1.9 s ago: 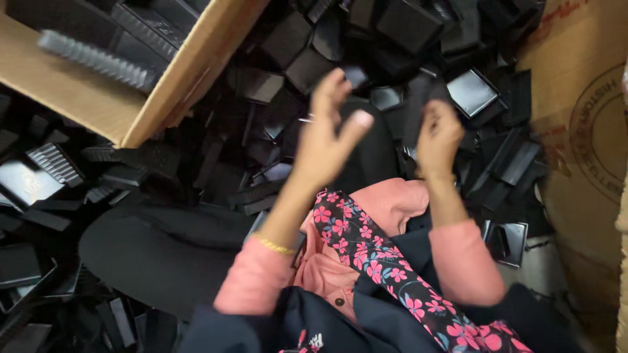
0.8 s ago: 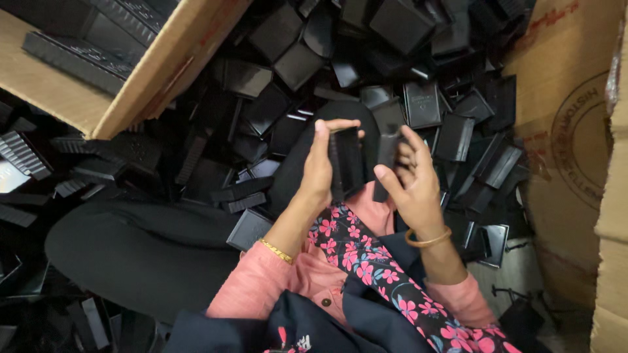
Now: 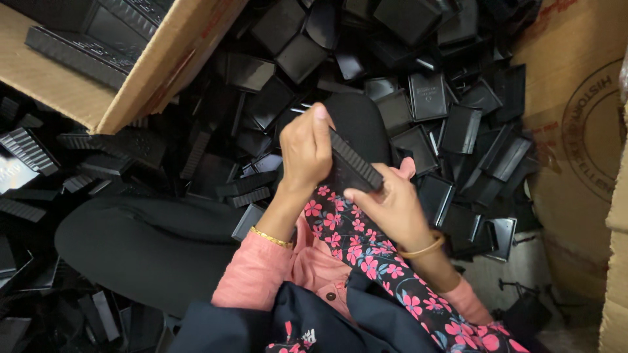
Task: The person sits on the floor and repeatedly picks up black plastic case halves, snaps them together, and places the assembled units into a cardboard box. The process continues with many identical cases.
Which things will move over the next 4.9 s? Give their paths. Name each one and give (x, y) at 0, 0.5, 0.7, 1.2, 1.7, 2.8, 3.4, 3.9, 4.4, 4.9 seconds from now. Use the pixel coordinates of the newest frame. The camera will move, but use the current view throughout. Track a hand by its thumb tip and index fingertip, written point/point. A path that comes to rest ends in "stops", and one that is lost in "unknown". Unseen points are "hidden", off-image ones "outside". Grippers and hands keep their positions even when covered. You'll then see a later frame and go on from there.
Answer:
black embossed case lid: (349, 169) (295, 131) (264, 109) (148, 29) stops
black plastic case tray: hidden hidden (426, 146) (395, 177) (390, 160) (335, 140) (342, 151) (357, 151) hidden hidden
black embossed case lid: hidden hidden hidden hidden hidden (351, 139) (352, 151) (351, 162) hidden hidden
black plastic case tray: hidden hidden hidden hidden hidden hidden hidden hidden outside (316, 86)
black embossed case lid: hidden hidden hidden hidden hidden hidden hidden hidden (432, 122) (387, 150)
right hand: (349, 192)/(354, 173) (428, 137)/(438, 124) (437, 138)/(443, 135) (402, 150)/(400, 149) (411, 145)/(405, 150) (338, 177)/(366, 132) (354, 175)/(357, 149) (365, 183)/(384, 153) (406, 131)/(430, 108) (370, 183)/(390, 145)

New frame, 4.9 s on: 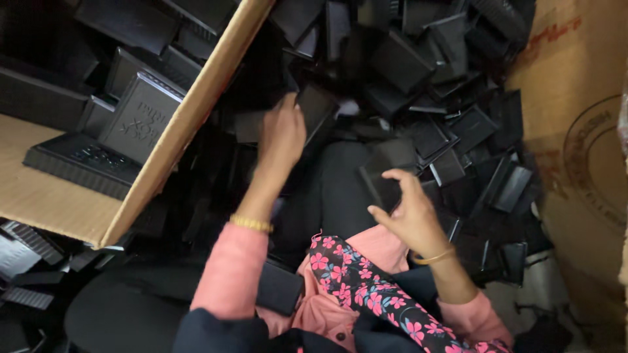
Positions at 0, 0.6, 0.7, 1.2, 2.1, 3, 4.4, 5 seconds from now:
black plastic case tray: (310, 116) (333, 179) (339, 179) (342, 194) (356, 205) hidden hidden hidden
black embossed case lid: (387, 175) (358, 176) (353, 176) (351, 193) (361, 205) hidden hidden hidden
black plastic case tray: hidden hidden hidden hidden hidden hidden (335, 167) (344, 181)
black embossed case lid: hidden hidden hidden hidden (403, 63) (408, 53) (354, 160) (340, 192)
left hand: (298, 104)/(293, 79) (314, 156)/(333, 132) (317, 157)/(340, 136) (312, 157)/(344, 148) (324, 154)/(353, 165) (182, 105)/(202, 87) (314, 139)/(337, 130) (307, 144)/(301, 161)
right hand: (372, 209)/(389, 170) (350, 212)/(373, 166) (347, 217)/(367, 174) (360, 216)/(362, 183) (376, 224)/(362, 193) (402, 74)/(424, 40) (348, 190)/(368, 139) (351, 206)/(365, 182)

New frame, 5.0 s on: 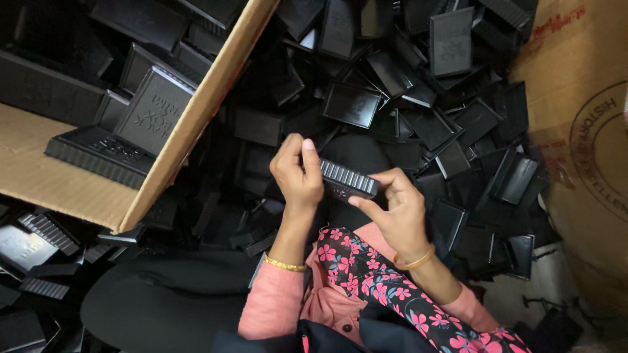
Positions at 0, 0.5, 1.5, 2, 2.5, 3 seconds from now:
black embossed case lid: (343, 186) (282, 158) (104, 74) stops
black plastic case tray: hidden hidden (337, 157) (368, 188) (243, 75) hidden
black embossed case lid: hidden hidden (392, 167) (359, 195) (235, 79) (191, 14)
left hand: (310, 140)/(305, 157) (186, 108)/(158, 81) (302, 125)/(332, 108) (340, 130)/(356, 145) (196, 80)/(172, 73) (380, 85)/(373, 84)
right hand: (354, 202)/(368, 177) (405, 156)/(410, 135) (390, 193)/(408, 143) (373, 199)/(362, 174) (388, 154)/(398, 129) (415, 177)/(414, 149)

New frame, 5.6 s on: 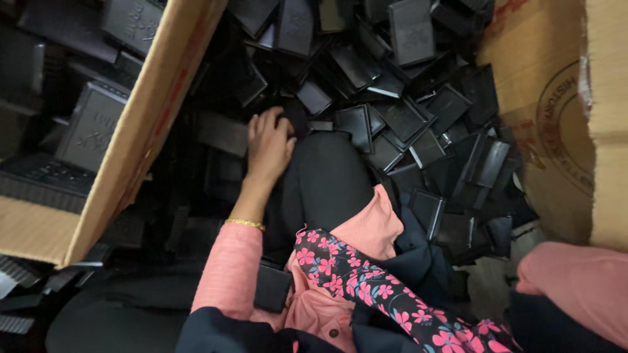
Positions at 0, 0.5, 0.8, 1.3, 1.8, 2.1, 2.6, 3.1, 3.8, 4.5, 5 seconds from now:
black plastic case tray: hidden hidden hidden (291, 163) (279, 163) (303, 170) (319, 174) (324, 179) hidden hidden hidden
black embossed case lid: hidden hidden hidden hidden (372, 144) (366, 156) (334, 171) (321, 191) hidden hidden hidden
black plastic case tray: hidden hidden hidden hidden hidden hidden hidden hidden (292, 120) (311, 178) (300, 176)
black embossed case lid: hidden hidden hidden hidden hidden hidden hidden hidden hidden (376, 139) (389, 152)
left hand: (297, 139)/(290, 124) (256, 153)/(258, 122) (316, 134)/(316, 116) (280, 178)/(277, 129) (276, 172)/(266, 124) (260, 139)/(294, 127) (286, 145)/(315, 130) (263, 139)/(289, 161) (273, 106)/(272, 90) (278, 149)/(303, 138) (258, 147)/(290, 136)

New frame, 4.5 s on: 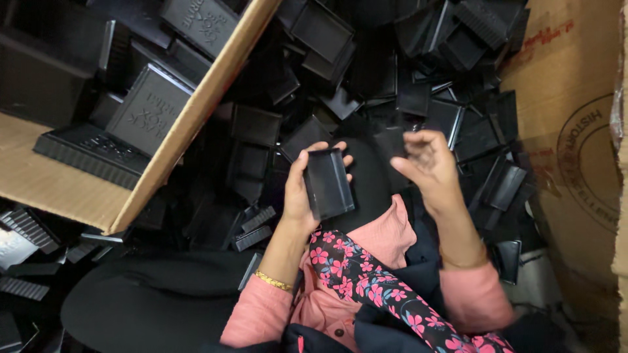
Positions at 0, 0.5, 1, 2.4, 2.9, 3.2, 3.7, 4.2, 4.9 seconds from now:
black plastic case tray: (329, 182) (319, 179) (333, 162) hidden hidden hidden hidden hidden hidden
black embossed case lid: (394, 152) (409, 165) (364, 158) hidden hidden hidden hidden hidden hidden
black plastic case tray: (322, 30) (322, 30) (322, 30) (319, 36) (320, 153) (341, 167) (348, 166) hidden hidden
black embossed case lid: hidden (369, 222) (384, 238) (364, 226) (387, 166) (356, 166) (344, 179) hidden hidden
black plastic case tray: hidden hidden hidden hidden (327, 50) (327, 50) (327, 50) (327, 50) (340, 81)
left hand: (301, 151)/(325, 143) (282, 147)/(314, 139) (304, 132)/(335, 116) (325, 83)/(325, 76) (286, 122)/(323, 103) (334, 138)/(354, 116) (304, 120)/(317, 140) outside (346, 107)/(342, 67)
right hand: (398, 162)/(412, 138) (430, 177)/(440, 136) (354, 201)/(376, 161) (349, 246)/(371, 193) (386, 183)/(403, 133) (352, 181)/(372, 142) (353, 206)/(372, 176) (373, 132)/(381, 113) (369, 204)/(377, 166)

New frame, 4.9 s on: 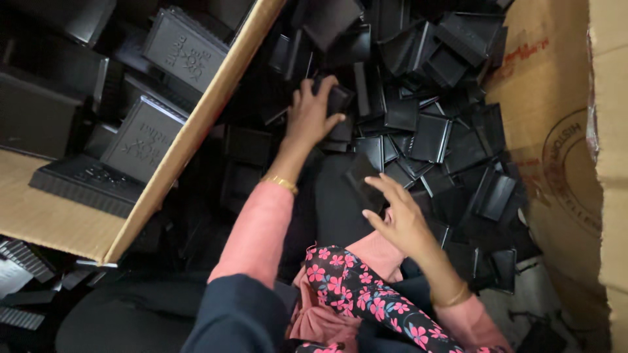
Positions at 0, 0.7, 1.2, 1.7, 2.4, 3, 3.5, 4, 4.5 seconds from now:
black plastic case tray: (332, 96) (346, 168) (352, 184) hidden hidden hidden hidden hidden hidden
black embossed case lid: (365, 182) (362, 169) (349, 196) hidden hidden hidden hidden hidden hidden
black plastic case tray: hidden hidden hidden hidden (287, 118) (326, 178) (334, 206) (321, 181) hidden
black embossed case lid: hidden (402, 112) (402, 112) (402, 112) (403, 112) (366, 172) (340, 209) (323, 187) hidden
left hand: (338, 121)/(333, 82) (334, 140)/(362, 127) (304, 136)/(321, 158) (1, 55)/(32, 50) (297, 152)/(289, 131) (293, 152)/(322, 138) (307, 154)/(331, 173) (250, 141)/(286, 149) (312, 117)/(291, 96)
right hand: (364, 216)/(369, 178) (353, 211)/(379, 167) (362, 218)/(382, 198) (437, 162)/(453, 145) (395, 115)/(417, 102) (372, 198)/(381, 164) (352, 227)/(345, 195) (368, 223)/(398, 191) (405, 185)/(407, 157)

